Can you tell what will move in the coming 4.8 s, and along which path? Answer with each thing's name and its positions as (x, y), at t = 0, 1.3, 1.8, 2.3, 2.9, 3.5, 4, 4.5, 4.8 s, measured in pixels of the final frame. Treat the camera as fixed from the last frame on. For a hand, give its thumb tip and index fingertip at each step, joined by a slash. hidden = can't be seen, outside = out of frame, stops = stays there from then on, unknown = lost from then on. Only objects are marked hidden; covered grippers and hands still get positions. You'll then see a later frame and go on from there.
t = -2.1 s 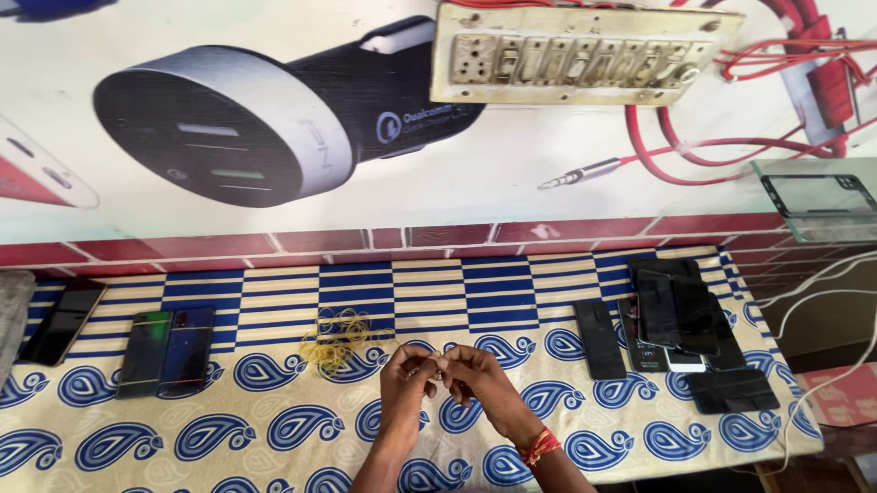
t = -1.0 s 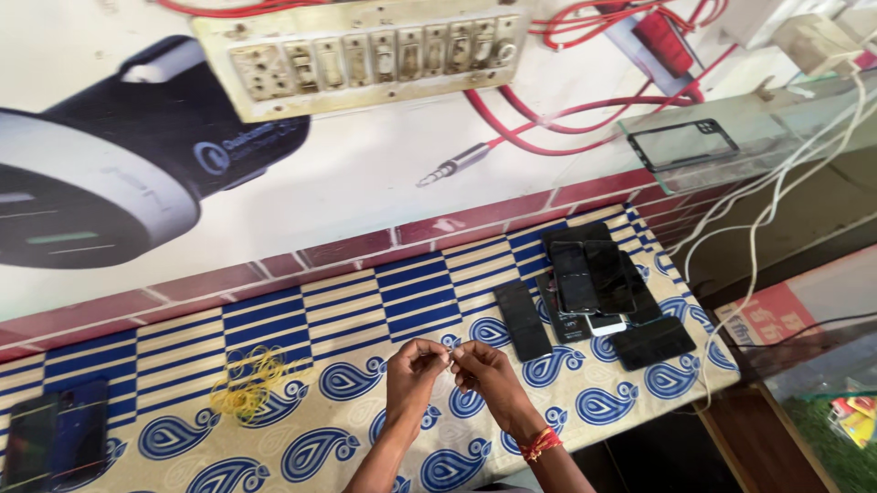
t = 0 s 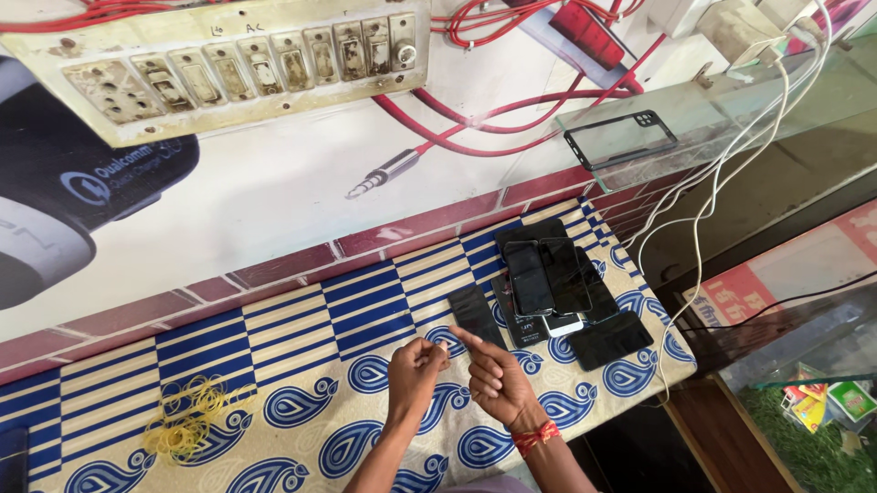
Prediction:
light blue Vivo smartphone: (476, 319) (476, 319) (476, 319) (476, 319) (470, 318) (433, 332) (418, 336) (407, 345) (393, 353)
yellow rubber band: (452, 351) (446, 371) hidden hidden hidden (408, 367) hidden hidden hidden
left hand: (446, 344)/(446, 360) (448, 358)/(451, 358) (438, 395)/(431, 419) (436, 374)/(437, 370) (397, 382)/(403, 380) (390, 378)/(404, 373) (377, 349)/(385, 338) (388, 339)/(390, 332) (381, 344)/(383, 340)
right hand: (478, 340)/(454, 330) (460, 328)/(431, 323) (507, 315)/(507, 294) (429, 345)/(452, 303) (459, 344)/(491, 306) (448, 324)/(425, 331) (426, 336)/(418, 334) (408, 346)/(402, 341) (394, 355)/(389, 345)

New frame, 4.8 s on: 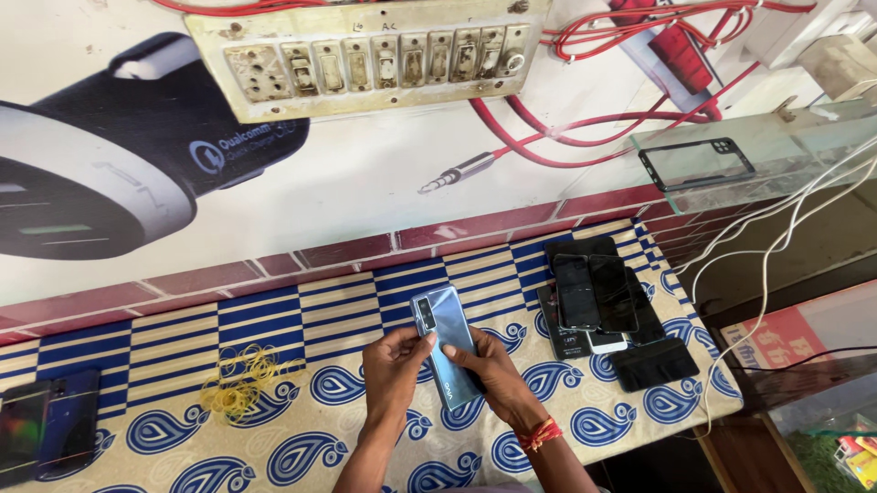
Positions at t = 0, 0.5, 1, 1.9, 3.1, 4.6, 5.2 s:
light blue Vivo smartphone: (449, 346) (428, 346) (431, 346) (425, 347) (394, 347) (379, 370) (377, 387)
left hand: (434, 337)/(434, 334) (405, 324)/(414, 331) (410, 329)/(422, 332) (410, 327)/(404, 311) (394, 319)/(397, 324) (370, 323)/(382, 329) (387, 340)/(395, 342)
right hand: (445, 350)/(439, 340) (414, 357)/(425, 335) (431, 342)/(418, 343) (445, 326)/(402, 342) (451, 340)/(419, 356) (401, 347)/(396, 341) (395, 359)/(392, 326)

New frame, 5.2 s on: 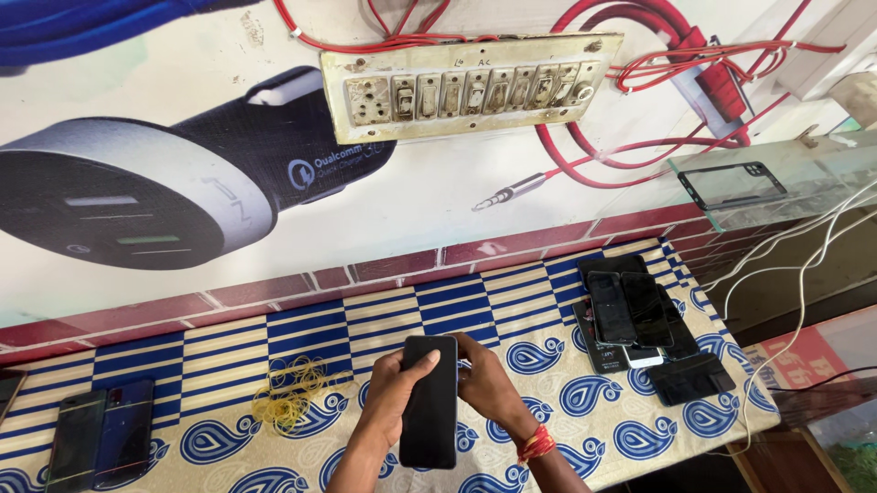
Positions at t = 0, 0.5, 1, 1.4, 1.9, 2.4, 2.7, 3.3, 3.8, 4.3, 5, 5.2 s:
light blue Vivo smartphone: (429, 401) (410, 380) (399, 366) (390, 357) (398, 354) (417, 348) (421, 362) (429, 363) (420, 349) (396, 330) (387, 327) (394, 333)
yellow rubber band: hidden (444, 356) (444, 378) (438, 379) (441, 358) (455, 351) (457, 356) (449, 350) (439, 331) (407, 319) (431, 324) (427, 323)
left hand: (436, 355)/(440, 358) (406, 342)/(407, 343) (371, 335)/(373, 331) (359, 333)/(364, 329) (364, 341)/(366, 334) (398, 339)/(391, 331) (411, 356)/(395, 334) (434, 416)/(444, 318) (426, 383)/(422, 307) (413, 359)/(383, 293) (420, 341)/(368, 297) (428, 347)/(374, 302)
right hand: (441, 375)/(437, 343) (441, 371)/(439, 349) (447, 364)/(438, 347) (445, 369)/(434, 348) (426, 377)/(431, 343) (443, 355)/(451, 336) (449, 361)/(453, 346) (443, 357)/(441, 346) (445, 346)/(440, 347) (464, 354)/(453, 371) (475, 361)/(494, 344) (473, 361)/(476, 311)

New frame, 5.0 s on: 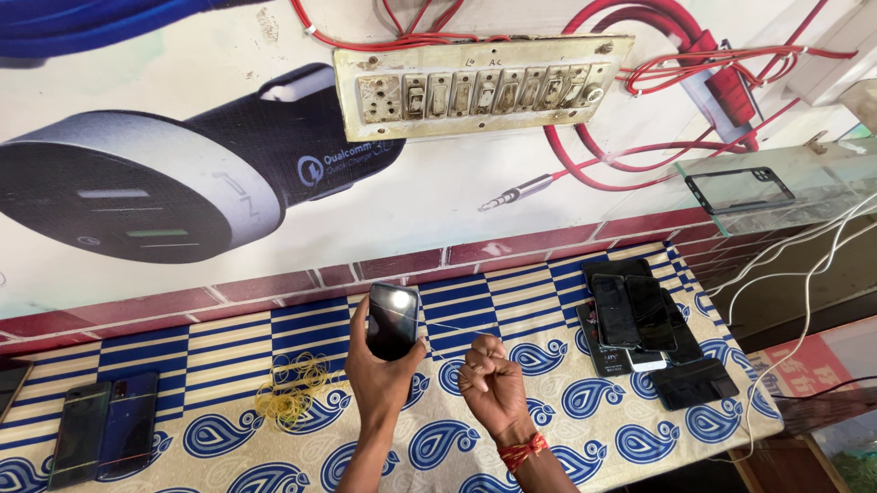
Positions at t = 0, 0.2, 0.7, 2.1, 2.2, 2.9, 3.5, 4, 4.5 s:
light blue Vivo smartphone: (392, 327) (399, 333) (433, 351) (433, 362) stops
yellow rubber band: (436, 325) (432, 324) (445, 344) hidden hidden hidden (468, 364) (464, 359) hidden
left hand: (425, 341)/(373, 296) (432, 348)/(380, 301) (441, 374)/(429, 311) (423, 372)/(458, 342) (424, 371)/(460, 340) (419, 375)/(460, 347) (429, 388)/(458, 338) (432, 392)/(441, 328) (431, 400)/(442, 331)
right hand: (479, 363)/(499, 347) (478, 363)/(481, 313) (479, 336)/(455, 316) (456, 342)/(456, 354) (455, 346)/(457, 352) (464, 344)/(461, 354) (490, 338)/(467, 344) (466, 336)/(459, 339) (464, 341)/(460, 346)

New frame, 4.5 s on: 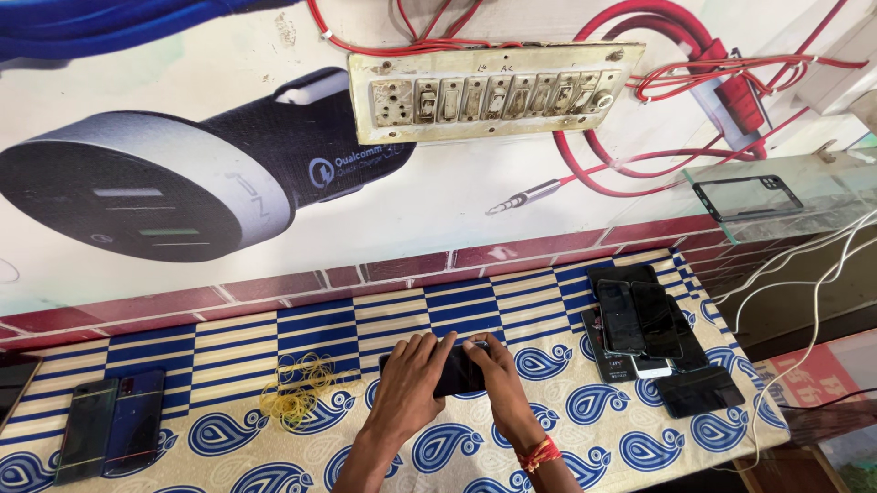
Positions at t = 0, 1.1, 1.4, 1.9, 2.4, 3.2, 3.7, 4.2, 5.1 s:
yellow rubber band: hidden (460, 359) (462, 360) (461, 378) (469, 380) (467, 370) (476, 364) (474, 366) (461, 365)
left hand: (435, 403)/(447, 335) (428, 402)/(437, 333) (429, 405)/(438, 335) (431, 413)/(446, 345) (432, 413)/(448, 345) (440, 411)/(440, 336) (417, 358)/(413, 348) (405, 352)/(411, 357) (393, 342)/(400, 344)
right hand: (469, 344)/(464, 350) (462, 385)/(456, 359) (464, 386)/(458, 357) (470, 358)/(465, 352) (476, 352)/(469, 352) (471, 348)/(464, 346) (484, 341)/(477, 342) (482, 343)/(474, 343) (463, 392)/(460, 339)

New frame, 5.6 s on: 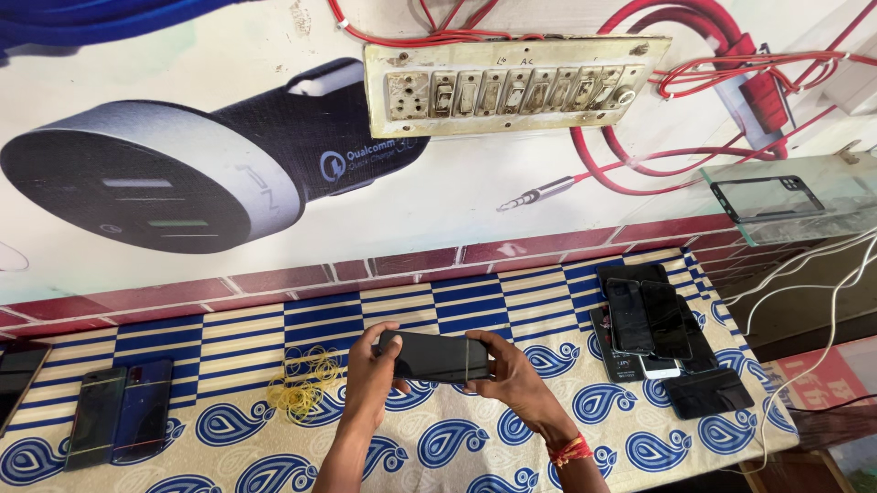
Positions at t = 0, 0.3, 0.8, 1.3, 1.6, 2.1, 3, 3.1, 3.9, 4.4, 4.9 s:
light blue Vivo smartphone: (434, 357) (434, 358) (434, 349) (439, 349) (440, 354) (440, 354) (438, 354) (440, 358) (451, 380) (459, 371) (459, 369)
yellow rubber band: (467, 359) (464, 361) (470, 358) (475, 355) (476, 360) (472, 358) (468, 358) (470, 363) (460, 415) (463, 410) (464, 406)
left hand: (400, 338)/(400, 324) (396, 342)/(400, 334) (396, 327)/(409, 346) (407, 328)/(411, 348) (407, 329)/(411, 352) (404, 325)/(406, 347) (405, 324)/(401, 362) (407, 328)/(407, 360) (442, 348)/(438, 349) (418, 360)/(427, 370) (415, 360)/(425, 372)
right hand: (465, 390)/(465, 337) (464, 389)/(462, 342) (480, 352)/(468, 349) (492, 342)/(482, 348) (491, 343)/(481, 361) (479, 357)/(477, 366) (465, 387)/(475, 338) (457, 392)/(472, 340) (436, 389)/(435, 382) (451, 363)/(446, 359) (451, 361)/(453, 362)

